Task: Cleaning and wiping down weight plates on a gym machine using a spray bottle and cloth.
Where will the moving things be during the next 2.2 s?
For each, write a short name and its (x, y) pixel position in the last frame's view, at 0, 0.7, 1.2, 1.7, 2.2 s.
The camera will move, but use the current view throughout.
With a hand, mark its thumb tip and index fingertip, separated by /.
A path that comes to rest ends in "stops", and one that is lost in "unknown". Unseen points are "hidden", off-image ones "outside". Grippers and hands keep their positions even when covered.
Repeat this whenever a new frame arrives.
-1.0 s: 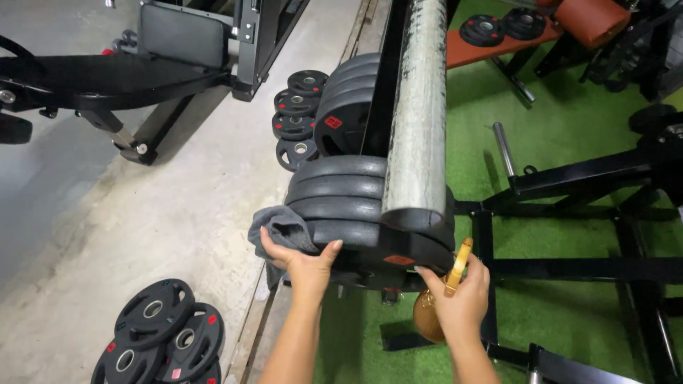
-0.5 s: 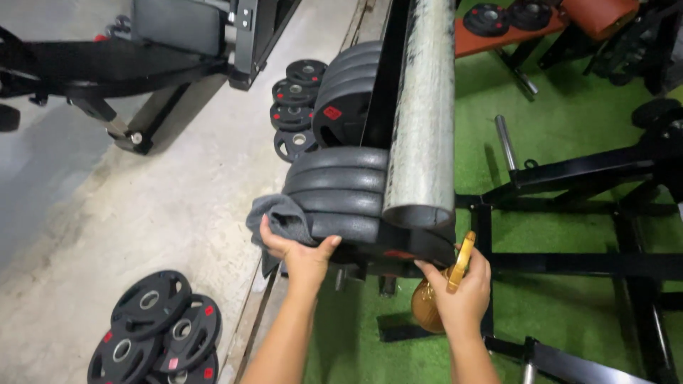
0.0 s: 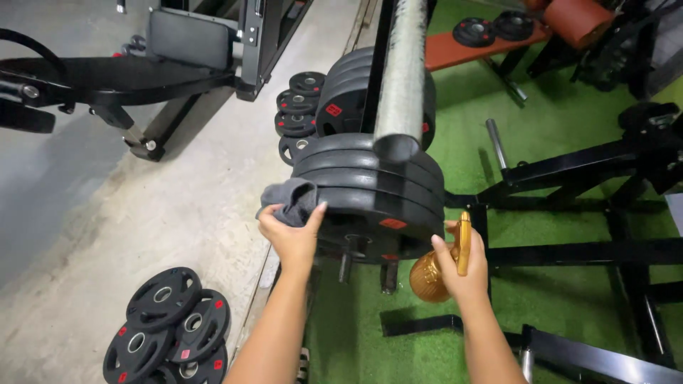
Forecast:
gray cleaning cloth: (290, 201) (327, 213) (325, 166) (402, 201) (302, 203)
gold spray bottle: (439, 269) (461, 269) (482, 259) (498, 259) (520, 253)
left hand: (324, 210)/(277, 204) (313, 192)/(302, 154) (370, 165)/(342, 118) (450, 223)/(446, 213) (300, 181)/(283, 167)
right hand: (435, 241)/(451, 225) (468, 230)/(472, 206) (492, 232)/(498, 206) (505, 230)/(505, 208) (517, 230)/(509, 208)

